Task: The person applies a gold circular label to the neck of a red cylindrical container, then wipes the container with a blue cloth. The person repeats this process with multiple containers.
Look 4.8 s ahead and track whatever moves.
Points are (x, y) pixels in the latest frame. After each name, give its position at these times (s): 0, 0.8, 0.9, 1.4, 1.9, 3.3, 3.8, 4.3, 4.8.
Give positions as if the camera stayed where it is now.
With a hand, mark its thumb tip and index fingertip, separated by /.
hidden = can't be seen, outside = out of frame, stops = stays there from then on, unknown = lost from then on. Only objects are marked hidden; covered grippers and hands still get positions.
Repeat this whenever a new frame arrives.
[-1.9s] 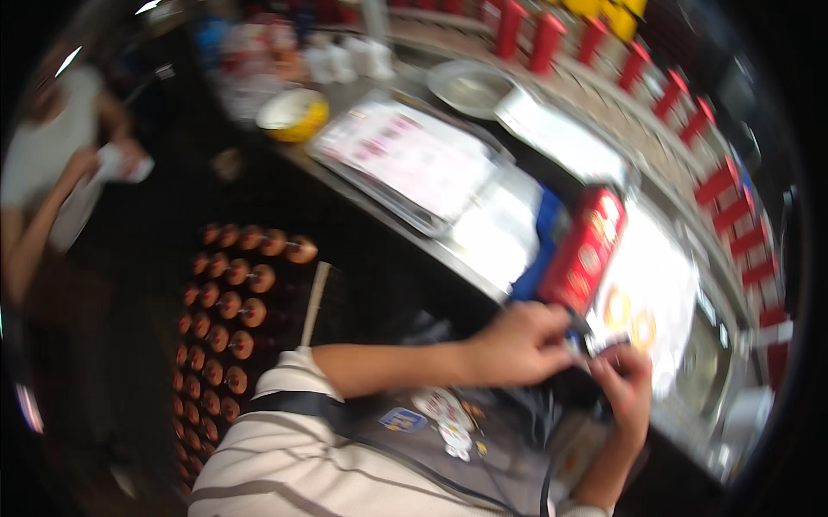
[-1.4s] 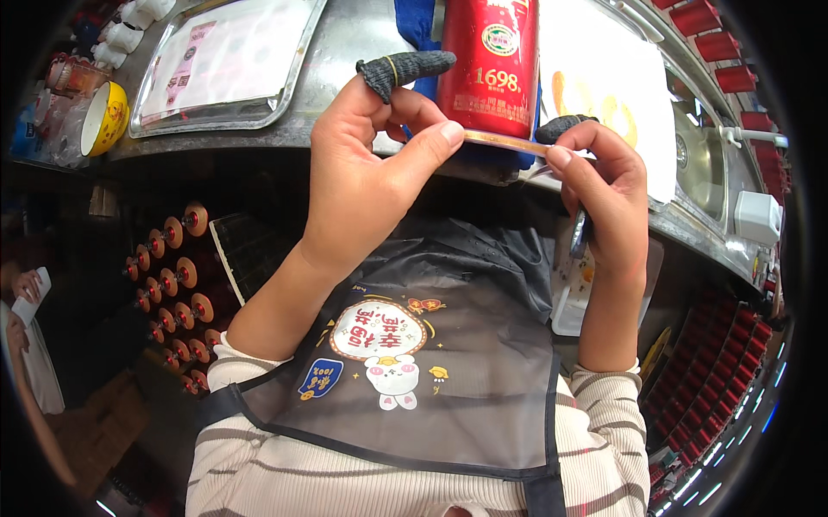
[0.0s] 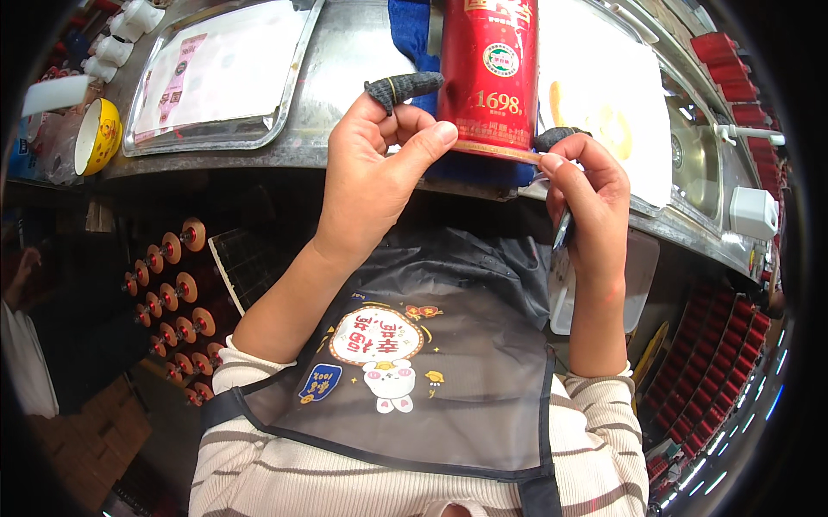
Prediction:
red cylindrical bottle: (490, 71) (490, 71) (489, 61) (487, 63) (488, 65) (489, 67) (495, 64) (521, 67) (492, 64)
thin gold label strip: (495, 151) (489, 155) (499, 154) (489, 151) (492, 153) (501, 159) (514, 157) (536, 162) (494, 151)
small dark flat scraper: (563, 230) (569, 223) (560, 225) hidden hidden (546, 240) hidden hidden hidden
left hand: (450, 126)/(434, 102) (440, 120)/(417, 72) (467, 132)/(430, 64) (469, 139)/(439, 63) (481, 144)/(441, 64) (482, 149)/(442, 69) (505, 157)/(458, 81) (503, 163)/(467, 92) (464, 134)/(449, 76)
right hand: (545, 156)/(550, 168) (556, 148)/(544, 161) (544, 144)/(544, 158) (507, 144)/(537, 146) (504, 144)/(537, 147) (533, 154)/(539, 151) (535, 156)/(545, 150) (568, 168)/(574, 164) (536, 146)/(553, 126)

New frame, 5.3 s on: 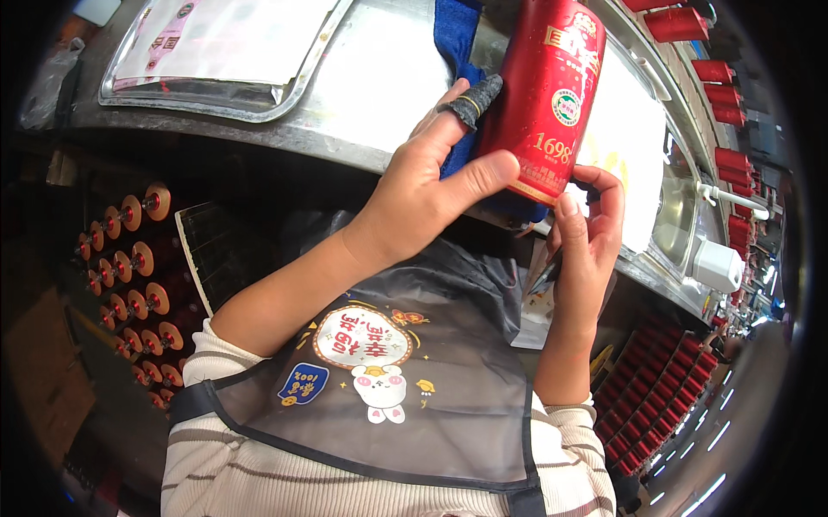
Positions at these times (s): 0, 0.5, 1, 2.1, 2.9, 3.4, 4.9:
red cylindrical bottle: (549, 101) (548, 101) (547, 101) (550, 98) (549, 90) (544, 95) (532, 88)
thin gold label strip: (530, 193) (535, 197) (521, 190) (538, 201) (517, 180) (511, 186) (505, 183)
small dark flat scraper: (543, 274) (553, 273) (562, 279) hidden (557, 277) hidden hidden
left hand: (506, 157)/(498, 107) (517, 172)/(497, 108) (519, 207)/(497, 118) (515, 189)/(496, 103) (518, 244)/(517, 191) (466, 222)/(432, 215) (468, 207)/(480, 143)
right hand: (552, 193)/(577, 173) (562, 194)/(577, 170) (588, 193)/(580, 172) (563, 201)/(582, 176) (562, 193)/(580, 171) (543, 189)/(561, 173) (539, 217)/(544, 204)

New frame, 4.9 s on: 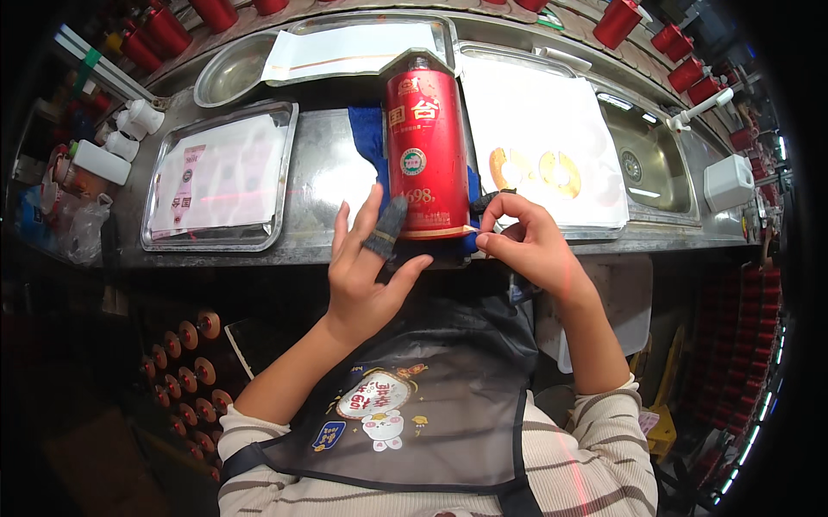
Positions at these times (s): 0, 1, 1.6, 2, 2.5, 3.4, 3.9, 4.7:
left hand: (421, 262)/(401, 213) (404, 273)/(399, 244) (405, 274)/(401, 240) (405, 274)/(401, 240) (406, 273)/(409, 242) (416, 267)/(425, 243) (428, 248)/(442, 230) (406, 272)/(397, 239)
right hand: (481, 245)/(483, 233) (494, 235)/(491, 227) (492, 245)/(490, 235) (482, 245)/(495, 245) (492, 238)/(503, 238) (463, 237)/(472, 240) (460, 233)/(464, 232) (487, 235)/(497, 238)

